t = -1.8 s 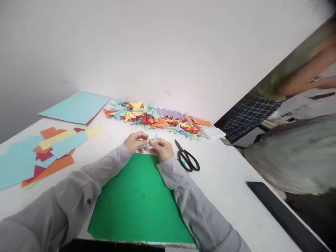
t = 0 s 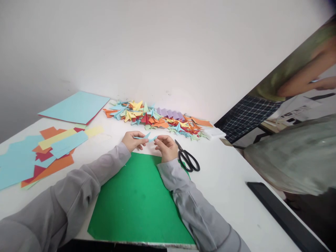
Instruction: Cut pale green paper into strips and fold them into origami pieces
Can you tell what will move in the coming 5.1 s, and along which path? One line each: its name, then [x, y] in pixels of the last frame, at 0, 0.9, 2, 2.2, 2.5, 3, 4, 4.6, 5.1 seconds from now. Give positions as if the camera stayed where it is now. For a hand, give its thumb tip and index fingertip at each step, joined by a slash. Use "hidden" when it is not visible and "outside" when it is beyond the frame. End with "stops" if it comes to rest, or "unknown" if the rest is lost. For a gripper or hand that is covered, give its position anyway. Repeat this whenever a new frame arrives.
right hand: [155, 139]/[158, 138] [153, 139]/[154, 144] [155, 138]/[153, 142] [152, 139]/[152, 144] [151, 140]/[151, 143] [150, 140]/[151, 143] [152, 139]/[152, 144] [153, 139]/[156, 141] [152, 140]/[153, 146]

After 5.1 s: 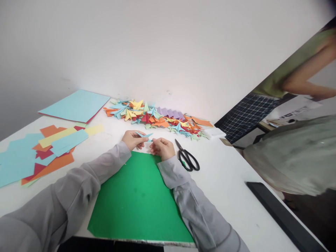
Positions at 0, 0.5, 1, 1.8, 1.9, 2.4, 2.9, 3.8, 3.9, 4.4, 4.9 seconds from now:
left hand: [152, 139]/[147, 137] [151, 140]/[147, 137] [150, 139]/[145, 136] [150, 140]/[146, 137] [150, 140]/[145, 137] [150, 138]/[145, 135] [151, 139]/[146, 136] [148, 145]/[149, 136] [147, 144]/[148, 136] [153, 138]/[146, 138] [153, 138]/[148, 141]
right hand: [152, 139]/[154, 145] [151, 141]/[152, 144] [151, 141]/[151, 144] [150, 142]/[152, 143] [150, 143]/[152, 143] [150, 143]/[152, 141] [150, 141]/[151, 143] [151, 139]/[154, 144] [149, 140]/[152, 144] [158, 135]/[159, 135] [150, 140]/[150, 139]

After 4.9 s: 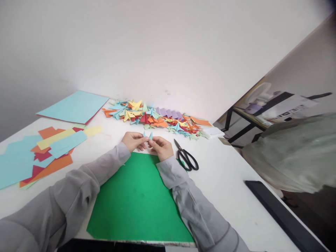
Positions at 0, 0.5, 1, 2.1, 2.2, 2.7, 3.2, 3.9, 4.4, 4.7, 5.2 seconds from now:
left hand: [152, 139]/[147, 141] [146, 131]/[145, 135] [148, 138]/[146, 137] [149, 140]/[147, 139] [150, 141]/[147, 138] [149, 139]/[147, 140] [150, 140]/[148, 139] [148, 138]/[147, 138] [149, 140]/[147, 136] [151, 144]/[148, 139] [151, 144]/[150, 136]

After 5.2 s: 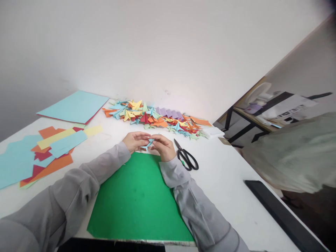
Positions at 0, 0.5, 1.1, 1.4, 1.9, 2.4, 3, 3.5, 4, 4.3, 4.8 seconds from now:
small light blue origami piece: [149, 144] [149, 141] [148, 138] [148, 137] [148, 140] [148, 140] [146, 138] [144, 139] [143, 141] stops
left hand: [151, 143]/[150, 136] [148, 137]/[150, 135] [149, 139]/[147, 135] [149, 139]/[147, 135] [150, 139]/[148, 137] [150, 138]/[147, 135] [150, 144]/[149, 138] [148, 145]/[146, 142] [146, 146]/[146, 141] stops
right hand: [152, 142]/[150, 138] [150, 142]/[149, 137] [148, 142]/[148, 142] [147, 142]/[150, 139] [150, 140]/[150, 143] [152, 139]/[152, 145] [149, 143]/[148, 141] [147, 144]/[144, 142] [146, 145]/[143, 143] [147, 146]/[144, 147] [149, 147]/[145, 147]

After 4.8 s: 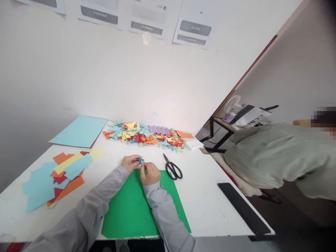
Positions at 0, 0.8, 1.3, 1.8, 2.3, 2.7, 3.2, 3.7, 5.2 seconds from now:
black-handled scissors: [171, 167] [170, 165] [162, 170] [151, 193] [146, 199] [144, 188] stops
right hand: [144, 165]/[141, 165] [174, 171]/[174, 166] [161, 179]/[163, 169] [166, 188]/[145, 184] [148, 190]/[140, 184] [144, 176]/[136, 179] [142, 175]/[137, 177] [141, 176]/[137, 178] [140, 176]/[138, 187]

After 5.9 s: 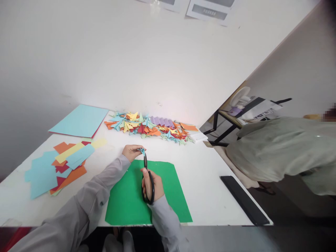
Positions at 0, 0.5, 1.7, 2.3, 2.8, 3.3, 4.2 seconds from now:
small light blue origami piece: [142, 150] [142, 150] [143, 152] [146, 151] [147, 152] [148, 155] [148, 157]
black-handled scissors: [147, 178] [147, 178] [147, 179] [156, 185] [152, 184] [151, 180] [152, 183]
left hand: [145, 152]/[145, 150] [145, 152]/[145, 150] [145, 153]/[146, 151] [148, 157]/[147, 154] [148, 159]/[143, 153] stops
right hand: [143, 167]/[142, 178] [143, 168]/[141, 178] [143, 171]/[141, 181] [166, 180]/[148, 171] [156, 172]/[143, 173] [155, 167]/[143, 170] [151, 172]/[143, 174]

